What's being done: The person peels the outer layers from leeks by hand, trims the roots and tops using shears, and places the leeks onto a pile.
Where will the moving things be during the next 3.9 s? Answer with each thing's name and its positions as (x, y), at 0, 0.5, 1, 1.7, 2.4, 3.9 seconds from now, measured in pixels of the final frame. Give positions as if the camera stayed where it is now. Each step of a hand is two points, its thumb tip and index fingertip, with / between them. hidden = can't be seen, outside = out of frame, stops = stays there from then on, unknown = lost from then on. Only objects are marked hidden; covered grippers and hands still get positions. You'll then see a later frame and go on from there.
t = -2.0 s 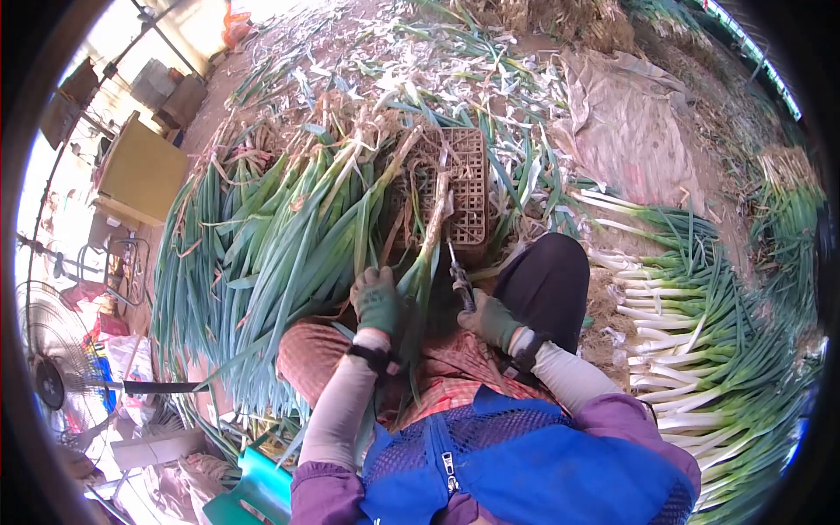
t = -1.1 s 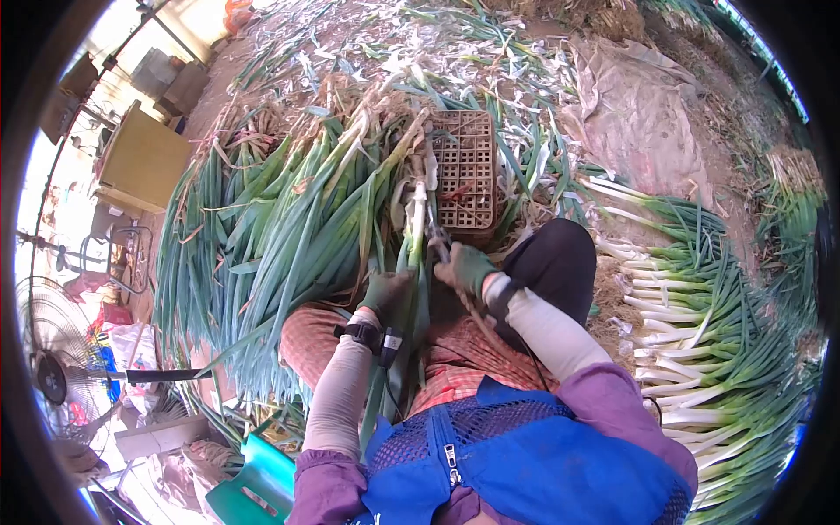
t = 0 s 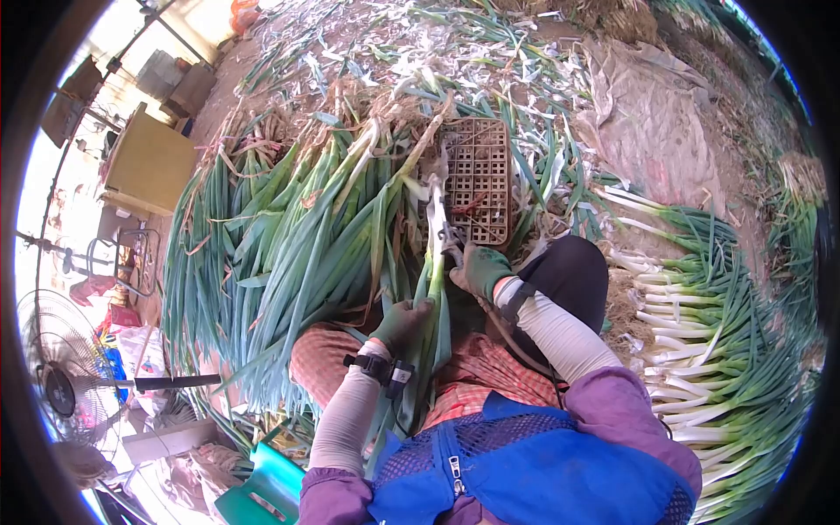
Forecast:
metal hand tool with hose: (454, 247) (467, 274) (471, 271) (486, 302) (468, 242) (472, 268)
leek with green leaves: (392, 186) (399, 204) (374, 196) (433, 253) (436, 262) (437, 255)
left hand: (430, 304)/(429, 314) (383, 246)/(364, 232) (353, 231)/(341, 219) (435, 294)/(432, 296) (419, 298)/(426, 301) (403, 292)/(400, 290)
right hand: (457, 271)/(474, 256) (469, 305)/(488, 290) (471, 302)/(490, 289) (492, 344)/(505, 325) (467, 264)/(482, 259) (471, 304)/(483, 296)

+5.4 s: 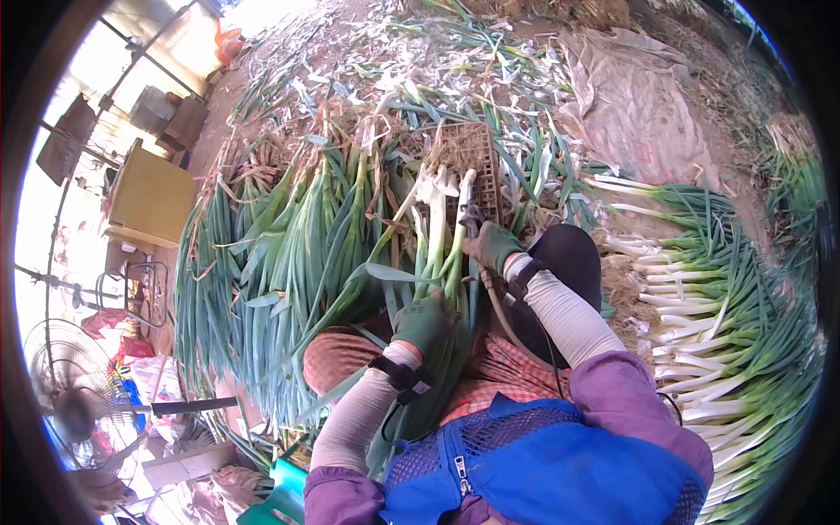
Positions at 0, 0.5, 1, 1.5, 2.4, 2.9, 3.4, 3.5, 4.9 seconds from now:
metal hand tool with hose: (472, 222) (473, 236) (462, 270) (469, 268) (472, 283) (461, 247) (458, 243) (464, 255) (465, 259)
leek with green leaves: (454, 269) (451, 255) (443, 247) (443, 247) (443, 247) hidden hidden hidden hidden
slender leek: (381, 244) (381, 244) (381, 244) (376, 245) (421, 250) (426, 247) (428, 256) (425, 254) hidden
left hand: (456, 315)/(438, 293) (452, 311)/(435, 294) (420, 280)/(406, 267) (360, 275)/(350, 267) (418, 279)/(409, 289) (427, 287)/(411, 291) (416, 291)/(407, 300) (388, 255)/(377, 255) (358, 260)/(360, 254)
right hand: (463, 247)/(482, 251) (469, 259)/(484, 264) (465, 297)/(481, 286) (471, 299)/(492, 287) (478, 319)/(487, 304) (460, 269)/(476, 267) (461, 270)/(478, 259) (463, 280)/(478, 266) (465, 284)/(472, 282)

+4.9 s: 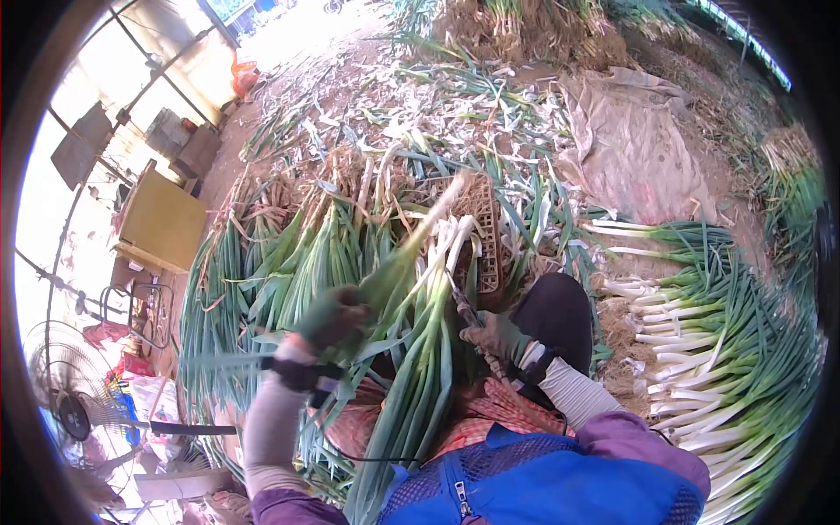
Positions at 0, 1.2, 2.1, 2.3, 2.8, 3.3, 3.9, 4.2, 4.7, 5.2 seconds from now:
metal hand tool with hose: (463, 308) (457, 292) (463, 289) (464, 295) (466, 296) (464, 309) (465, 324) (470, 339) (465, 344) (461, 294)
leek with green leaves: (398, 265) (431, 291) (431, 292) (431, 292) hidden hidden hidden hidden hidden hidden
thick leek with roots: hidden (333, 227) (334, 225) (308, 238) (166, 257) (387, 211) (424, 282) (417, 296) (418, 298) (426, 283)
left hand: (363, 309)/(365, 303) (427, 314)/(428, 321) (351, 271)/(336, 262) (313, 277)/(305, 270) (178, 296)/(176, 278) (317, 363)/(300, 334) (400, 312)/(397, 317) (409, 324)/(401, 326) (409, 318)/(404, 318) (415, 319)/(407, 318)
right hand: (462, 332)/(470, 330) (456, 308)/(476, 307) (460, 319)/(473, 307) (459, 321)/(475, 308) (462, 323)/(476, 317) (462, 329)/(478, 321) (466, 352)/(469, 346) (476, 374)/(477, 354) (479, 385)/(476, 361) (459, 320)/(475, 317)

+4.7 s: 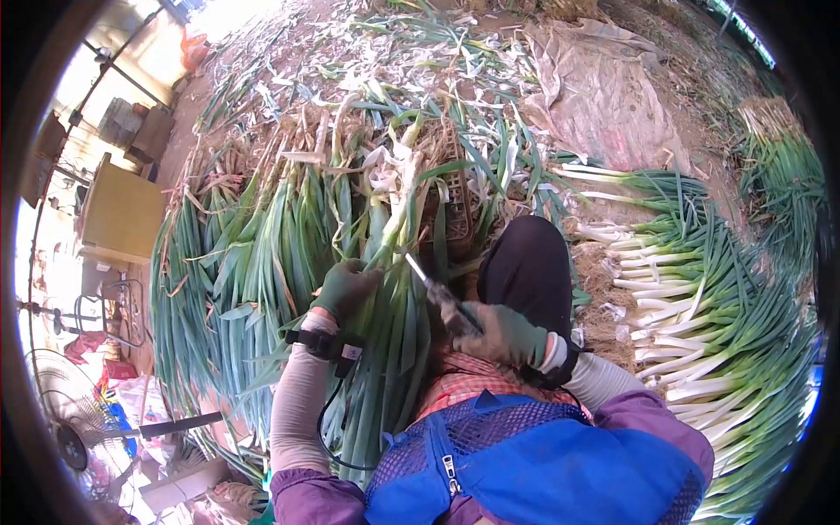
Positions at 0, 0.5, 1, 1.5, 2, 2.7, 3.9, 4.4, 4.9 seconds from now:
metal hand tool with hose: (440, 295) (430, 242) (428, 276) (451, 283) (435, 270) (406, 213) (420, 240) (426, 246) (435, 263)
thick leek with roots: (385, 249) (392, 233) (393, 231) (395, 240) (392, 251) (392, 246) (377, 238) hidden hidden
slender leek: hidden hidden hidden hidden hidden hidden (239, 214) (376, 235) (390, 233)
left hand: (377, 273)/(371, 273) (383, 273)/(374, 273) (387, 265)/(387, 269) (374, 268)/(376, 275) (390, 282)/(392, 289) (389, 281)/(390, 285) (237, 293)/(231, 292) (344, 264)/(353, 262) (360, 277)/(339, 249)
right hand: (459, 339)/(453, 313) (430, 270)/(447, 266) (433, 306)/(444, 297) (452, 313)/(461, 306) (443, 303)/(451, 288) (409, 235)/(431, 229) (425, 270)/(434, 262) (431, 264)/(429, 269) (437, 290)/(443, 293)

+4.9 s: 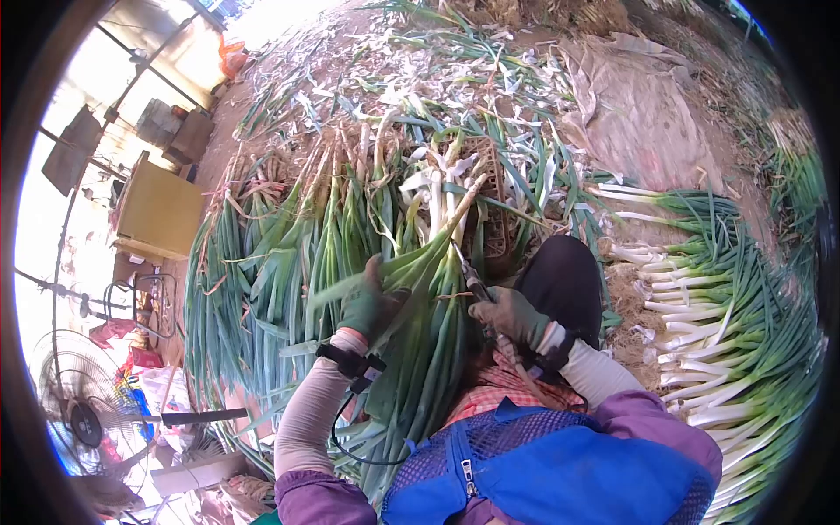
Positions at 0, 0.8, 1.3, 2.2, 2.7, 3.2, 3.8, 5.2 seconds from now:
metal hand tool with hose: (472, 281) (469, 278) (461, 242) (485, 228) (486, 242) (486, 242) hidden hidden
slender leek: (430, 249) (435, 249) (426, 257) (399, 256) (415, 240) (390, 247) (393, 302) (255, 485)
left hand: (400, 290)/(380, 262) (417, 293)/(407, 270) (415, 292)/(413, 277) (385, 295)/(376, 290) (426, 270)/(406, 258) (361, 278)/(368, 271) (401, 335)/(399, 322) (275, 465)/(272, 450)
right hand: (473, 307)/(479, 310) (471, 309)/(483, 305) (462, 259)/(477, 261) (480, 251)/(491, 228) (448, 259)/(446, 261) (394, 300)/(387, 274) (420, 332)/(427, 324) (431, 291)/(419, 287)

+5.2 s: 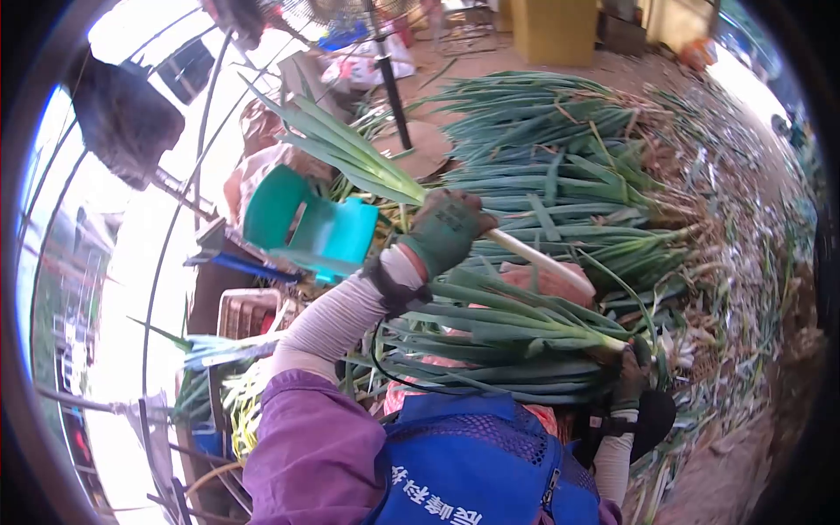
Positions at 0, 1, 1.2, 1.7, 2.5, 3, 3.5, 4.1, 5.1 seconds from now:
thick leek with roots: hidden hidden hidden (623, 345) (652, 323) (638, 346) (631, 301) (652, 385) (646, 338)
bunch of leek peelings: hidden hidden hidden hidden (695, 347) (710, 374) (760, 422) (774, 452) (716, 371)
left hand: (473, 230)/(492, 225) (256, 251)/(250, 232) (404, 209)/(409, 182) (617, 367)/(626, 341) (649, 342)/(645, 333) (634, 366)/(627, 359) (636, 322)/(624, 323) (642, 408)/(643, 381) (647, 360)/(641, 350)
right hand: (634, 356)/(634, 343) (628, 357)/(629, 345) (629, 353)/(636, 340) (633, 392)/(636, 382) (734, 401)/(746, 396) (717, 368)/(720, 364) (772, 430)/(779, 418) unknown

